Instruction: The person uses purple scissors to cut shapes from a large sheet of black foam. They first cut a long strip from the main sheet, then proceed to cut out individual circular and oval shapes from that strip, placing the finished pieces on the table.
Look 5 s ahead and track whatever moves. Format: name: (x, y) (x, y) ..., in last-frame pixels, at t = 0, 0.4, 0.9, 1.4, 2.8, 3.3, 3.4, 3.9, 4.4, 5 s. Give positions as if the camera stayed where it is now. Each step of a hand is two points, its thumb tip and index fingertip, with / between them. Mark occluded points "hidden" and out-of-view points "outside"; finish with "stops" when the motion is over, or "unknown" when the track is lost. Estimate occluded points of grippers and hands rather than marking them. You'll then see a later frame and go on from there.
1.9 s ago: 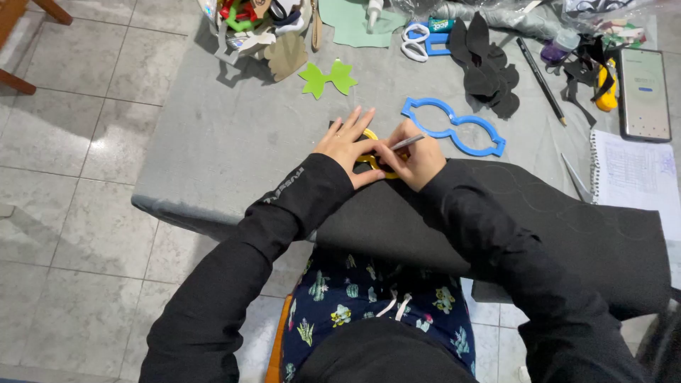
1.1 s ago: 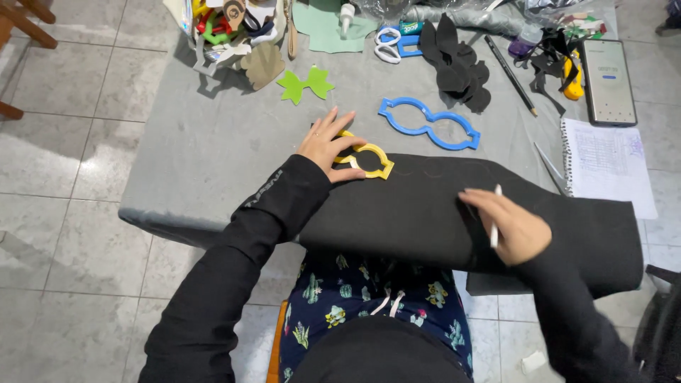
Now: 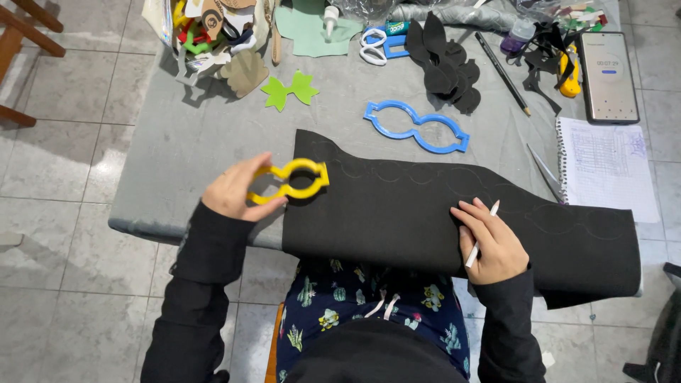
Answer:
large black foam sheet: (445, 218) (445, 218) (445, 218) (445, 218) (319, 185) (307, 123) (305, 120) (292, 100) (292, 100) (276, 149)
yellow plastic bow template: (286, 182) (370, 116) (427, 109) stops
white pencil: (482, 234) (504, 237) (517, 232) (521, 227) (501, 287) (457, 194) (480, 190) (504, 111) (484, 122) (484, 122)
purple scissors: (548, 177) (548, 177) (548, 177) (548, 177) (548, 177) (548, 177) (548, 177) (543, 199) (539, 220) (538, 216)
left hand: (284, 199)/(268, 156) (370, 130)/(359, 84) (375, 176)/(379, 155) (283, 254)/(268, 239) (204, 162)/(199, 156) unknown
right hand: (461, 225)/(452, 211) (458, 225)/(450, 209) (453, 225)/(446, 210) (449, 220)/(446, 206) (444, 283)/(462, 235) (412, 167)/(433, 128) (437, 163)/(435, 152) (485, 132)/(492, 120) (559, 242)/(558, 223) (554, 251)/(548, 201)

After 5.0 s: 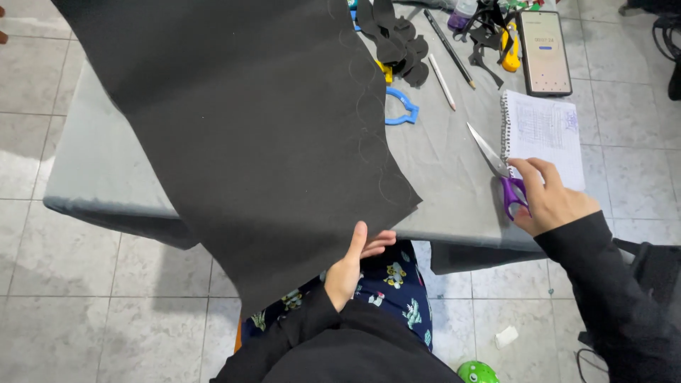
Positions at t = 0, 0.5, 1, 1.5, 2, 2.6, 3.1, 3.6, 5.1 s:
large black foam sheet: (239, 122) (246, 134) (250, 127) (249, 125) (257, 132) (265, 142) (274, 151) (275, 151) (289, 137)
purple scissors: (507, 179) (505, 220) (523, 219) (518, 210) (468, 318) (441, 287) (432, 286) (421, 284) (416, 268)
white spiral notebook: (543, 138) (516, 179) (520, 183) (534, 174) stops
left hand: (359, 224)/(396, 237) (375, 238)/(398, 243) (371, 244)/(398, 250) (375, 252)/(401, 257) (394, 248)/(407, 247) (401, 259)/(415, 263) (391, 276)/(408, 275) (406, 280)/(414, 311) (324, 382)/(372, 353)
right hand: (522, 213)/(517, 165) (517, 258)/(513, 219) (501, 238)/(517, 215) (501, 229)/(519, 205) (470, 353)/(469, 346) (435, 318)/(450, 314) (422, 318)/(438, 314) (411, 313)/(415, 317) (404, 295)/(412, 301)

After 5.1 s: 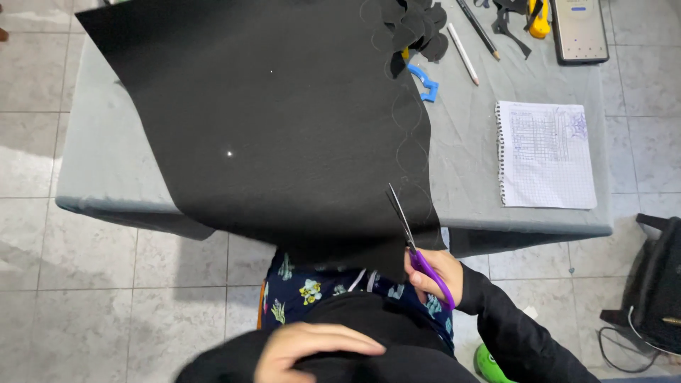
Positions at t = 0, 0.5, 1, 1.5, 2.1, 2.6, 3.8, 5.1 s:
large black foam sheet: (277, 117) (286, 111) (269, 116) (249, 122) (250, 129) stops
purple scissors: (416, 251) (413, 261) (430, 263) (427, 261) (421, 259) (412, 259) (422, 237) (417, 191)
left hand: (321, 372)/(371, 338) (292, 6)/outside unknown
right hand: (405, 276)/(414, 280) (401, 288)/(414, 284) (427, 297)/(428, 291) (418, 292)/(433, 286) (409, 292)/(425, 279) (396, 287)/(410, 282) (405, 261)/(421, 269) (404, 215)/(415, 227)

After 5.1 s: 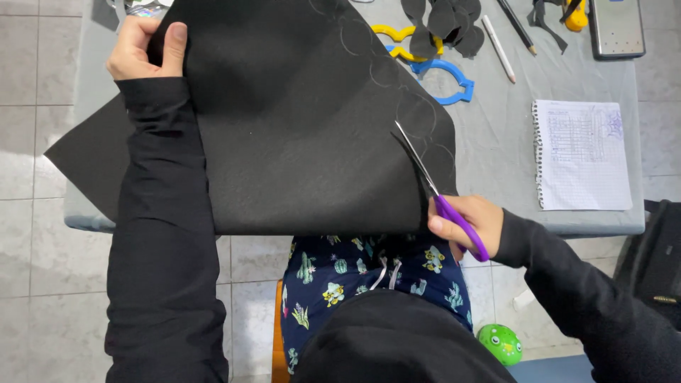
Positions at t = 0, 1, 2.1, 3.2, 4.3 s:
large black foam sheet: (266, 128) (264, 130) (267, 134) (259, 139) (268, 141)
purple scissors: (439, 198) (424, 165) (427, 167) (424, 139) (399, 108)
left hand: (180, 20)/(168, 40) (169, 25)/(164, 42) (262, 14)/(258, 4) outside outside
right hand: (428, 223)/(436, 233) (409, 189)/(428, 201) (415, 197)/(434, 199) (415, 173)/(435, 171) (394, 146)/(415, 138)

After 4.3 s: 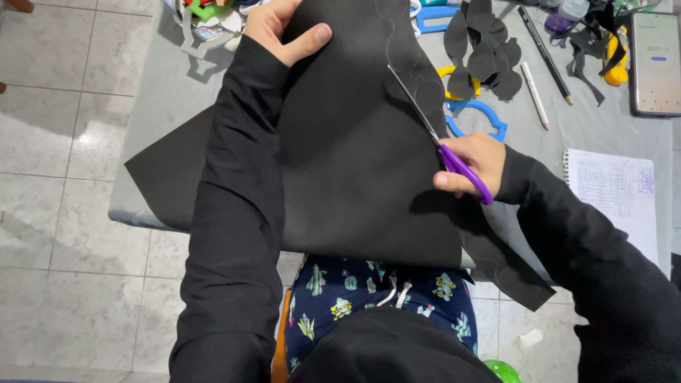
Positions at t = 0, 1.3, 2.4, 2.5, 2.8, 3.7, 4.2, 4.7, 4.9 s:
large black foam sheet: (319, 160) (315, 168) (317, 174) (318, 173) (322, 175) (322, 173) (320, 175) (320, 188) (321, 203)
purple scissors: (442, 146) (410, 122) (405, 111) (404, 110) (408, 100) (410, 102) (410, 102) (551, 189) (549, 196)
left hand: (331, 27)/(330, 10) (342, 51)/(340, 41) (366, 29)/(351, 55) (365, 29)/(355, 53) (373, 38)/(360, 60) (378, 43)/(366, 66) (386, 43)/(382, 54) (409, 72)/(398, 79) (425, 110)/(415, 115)
right hand: (433, 180)/(452, 175) (393, 159)/(420, 151) (379, 145)/(394, 137) (377, 142)/(404, 142) (382, 140)/(397, 127) (392, 135)/(400, 130) (385, 134)/(412, 136) (537, 239)/(556, 224) (548, 249)/(564, 224)

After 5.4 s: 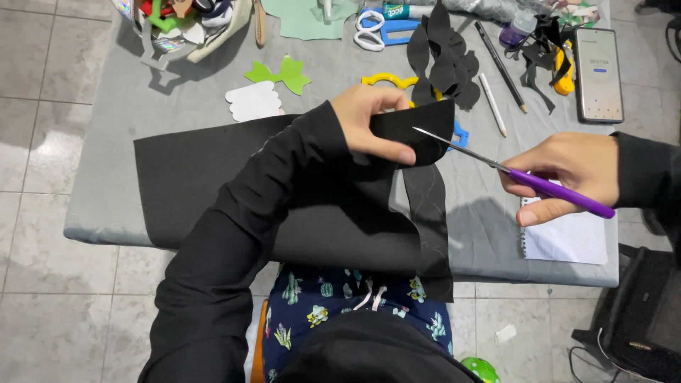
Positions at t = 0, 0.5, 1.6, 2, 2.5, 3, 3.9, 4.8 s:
large black foam sheet: (298, 197) (294, 208) (299, 205) (301, 204) (307, 208) (310, 210) (308, 208) (309, 142)
purple scissors: (510, 171) (510, 171) (511, 179) (533, 177) (443, 220) (426, 206) (416, 172) (526, 233)
left hand: (412, 157)/(399, 127) (413, 166)/(425, 112) (408, 177)/(427, 126) (410, 166)/(423, 127) (409, 114)/(410, 110) (406, 107)/(405, 109) (405, 114)/(406, 111) (309, 23)/outside
right hand: (518, 225)/(541, 195) (523, 225)/(547, 193) (528, 234)/(558, 194) (552, 237)/(566, 201) (434, 253)/(429, 256) (415, 224)/(409, 237) (394, 194)/(396, 202) (372, 213)/(385, 182)

